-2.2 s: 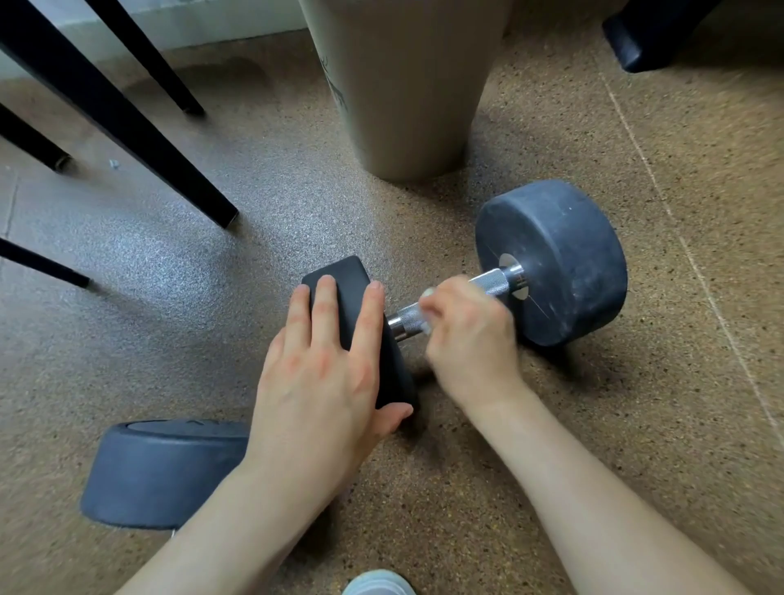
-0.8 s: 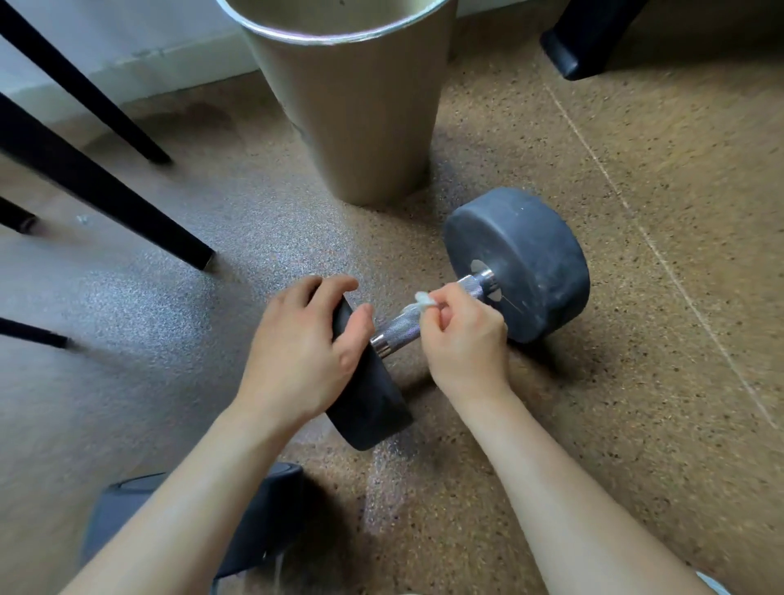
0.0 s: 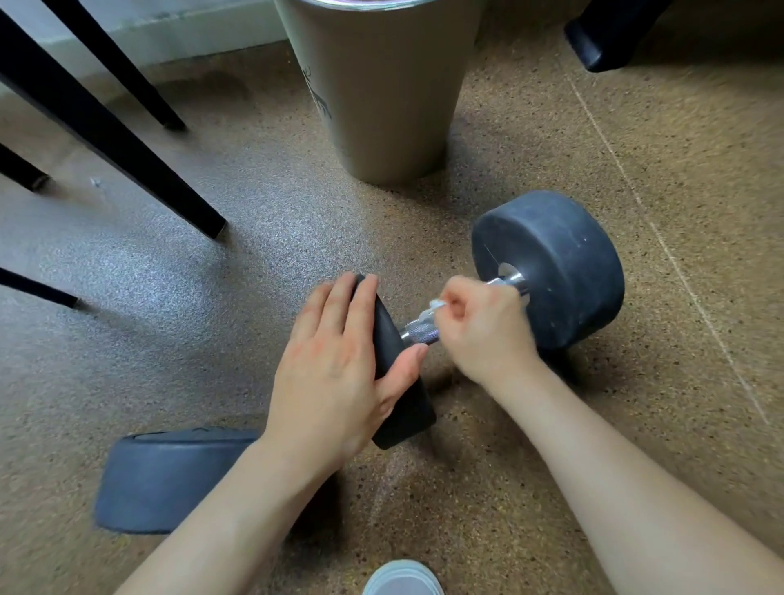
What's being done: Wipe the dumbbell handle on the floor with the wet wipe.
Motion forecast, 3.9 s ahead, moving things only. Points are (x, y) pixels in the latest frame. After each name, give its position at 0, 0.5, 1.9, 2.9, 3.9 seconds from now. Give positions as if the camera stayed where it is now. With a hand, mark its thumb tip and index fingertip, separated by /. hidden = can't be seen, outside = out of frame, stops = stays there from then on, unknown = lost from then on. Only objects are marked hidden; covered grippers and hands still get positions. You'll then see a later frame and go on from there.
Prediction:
black 17.5 dumbbell with chrome handle: (458, 310) (459, 318) (498, 376) (589, 493) (623, 578)
crumpled white wet wipe: (435, 307) (423, 324) (486, 355) (499, 457) (616, 524)
left hand: (414, 343)/(361, 286) (423, 354)/(367, 293) (469, 455)/(413, 309) (524, 590)/(455, 392) outside/(483, 448)
right hand: (444, 299)/(452, 314) (419, 318)/(420, 327) (489, 351)/(493, 362) (515, 446)/(521, 463) (608, 502)/(601, 515)

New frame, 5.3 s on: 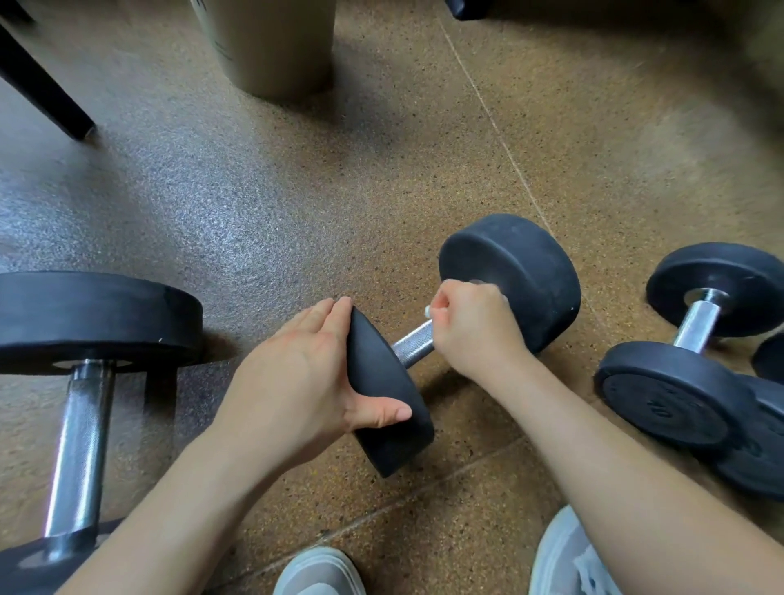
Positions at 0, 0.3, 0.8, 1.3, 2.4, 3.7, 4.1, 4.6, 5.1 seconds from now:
black dumbbell with chrome handle: (81, 448) (81, 448) (81, 448) (81, 448) (81, 448) (114, 440) (120, 437) (128, 437) (119, 437)
crumpled white wet wipe: (429, 312) (444, 300) (457, 334) (431, 348) (242, 321) (75, 446) (63, 397) (43, 439) (63, 383)
left hand: (413, 413)/(353, 274) (414, 417)/(354, 277) (408, 410)/(351, 288) (399, 392)/(353, 286) (231, 344)/(241, 339) outside outside outside/(0, 557) outside
right hand: (434, 297)/(434, 303) (451, 293)/(453, 290) (464, 318)/(464, 326) (433, 326)/(437, 334) (248, 322)/(237, 309) (78, 446)/(68, 441) (65, 397)/(78, 403) (45, 435)/(78, 450) (72, 379)/(84, 386)

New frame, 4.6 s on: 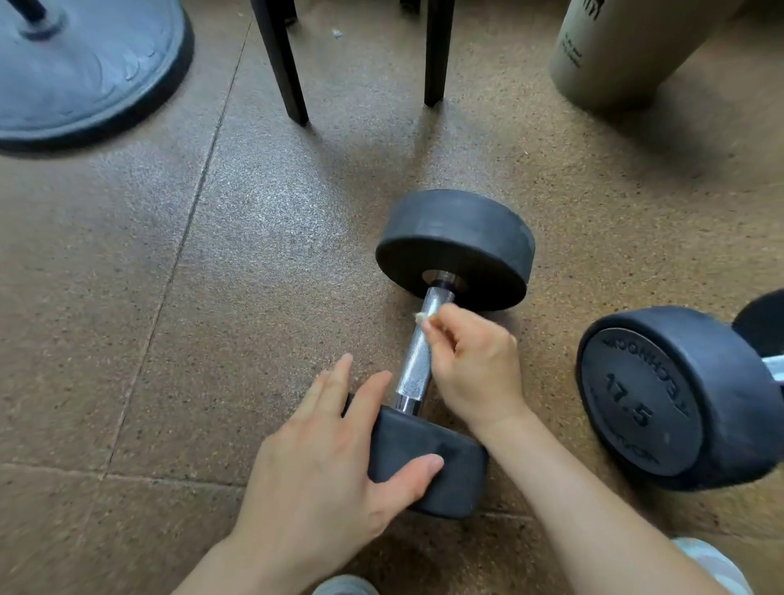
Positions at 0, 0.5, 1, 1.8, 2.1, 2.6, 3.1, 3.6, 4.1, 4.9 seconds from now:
black dumbbell with chrome handle: (423, 347) (425, 345) (416, 344) (402, 339) (392, 339) (389, 338) (402, 343) (423, 349) (438, 354) (486, 369)
crumpled white wet wipe: (421, 320) (434, 285) (434, 299) (432, 291) (417, 302) (367, 344) (389, 355) (413, 366) (435, 375) (497, 342)
left hand: (438, 462)/(388, 390) (434, 486)/(389, 387) (400, 504)/(350, 361) (374, 484)/(324, 354) (349, 477)/(316, 352) (337, 461)/(305, 360) (383, 467)/(312, 351) (401, 480)/(354, 383) (400, 478)/(369, 408) (507, 355)/(497, 339)
right hand: (425, 317)/(439, 340) (444, 284)/(443, 294) (441, 297)/(441, 297) (442, 296)/(442, 295) (424, 290)/(425, 295) (370, 343)/(375, 350) (389, 351)/(402, 358) (415, 360)/(425, 368) (445, 368)/(449, 374) (509, 335)/(494, 330)

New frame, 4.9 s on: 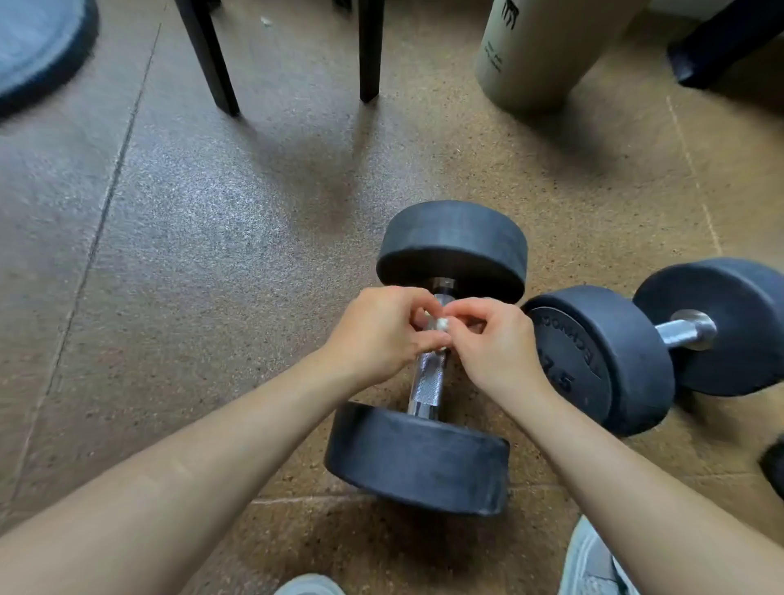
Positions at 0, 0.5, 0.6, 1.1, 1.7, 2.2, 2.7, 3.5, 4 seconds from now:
black dumbbell with chrome handle: (432, 352) (432, 352) (432, 352) (432, 352) (450, 352) (450, 352) (440, 350) (375, 331) (357, 328)
crumpled white wet wipe: (442, 324) (444, 304) (447, 310) (429, 347) (445, 353) (426, 401) (431, 395) (357, 371) (362, 376)
left hand: (451, 335)/(441, 321) (444, 315)/(449, 309) (435, 310)/(445, 304) (422, 344)/(437, 334) (455, 468)/(413, 368) (446, 463)/(430, 413) (404, 459)/(426, 410) (337, 433)/(330, 375) (307, 416)/(262, 330)
right hand: (452, 317)/(439, 313) (440, 318)/(445, 295) (439, 318)/(443, 289) (433, 345)/(428, 332) (443, 352)/(466, 365) (428, 397)/(434, 402) (435, 393)/(433, 389) (361, 382)/(357, 375) (360, 375)/(360, 368)

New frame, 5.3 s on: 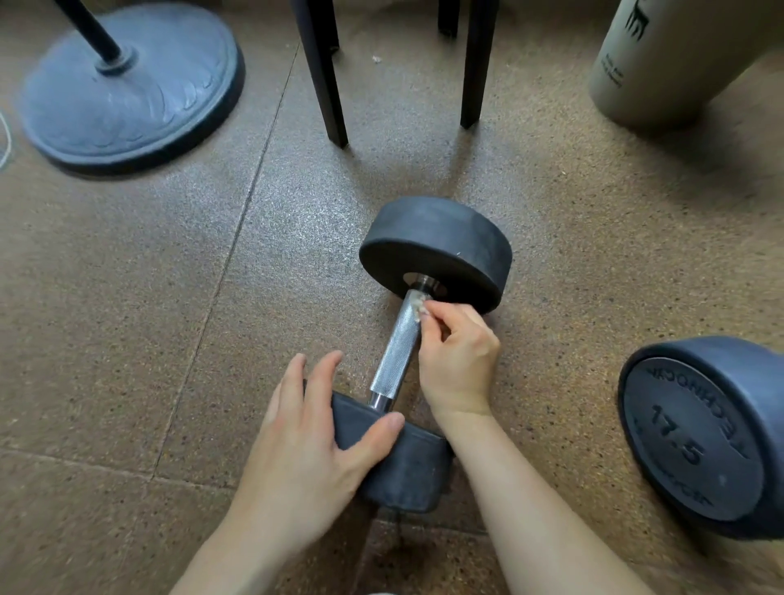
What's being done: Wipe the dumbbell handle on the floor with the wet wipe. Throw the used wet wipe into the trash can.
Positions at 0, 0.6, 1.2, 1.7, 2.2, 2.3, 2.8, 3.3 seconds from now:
black dumbbell with chrome handle: (399, 343) (376, 341) (339, 331) (335, 335) (331, 326) (333, 332) (361, 232) (361, 232)
crumpled white wet wipe: (420, 309) (395, 322) (336, 350) (355, 328) (323, 371) (314, 339) outside hidden
left hand: (392, 427)/(341, 340) (365, 422)/(314, 344) (362, 442)/(262, 334) (364, 449)/(265, 334) (340, 434)/(252, 328) (332, 417)/(256, 327) unknown
right hand: (426, 312)/(421, 305) (400, 322)/(394, 318) (328, 349)/(336, 350) (349, 319)/(350, 318) (322, 370)/(324, 371) (317, 342)/(315, 341) outside unknown

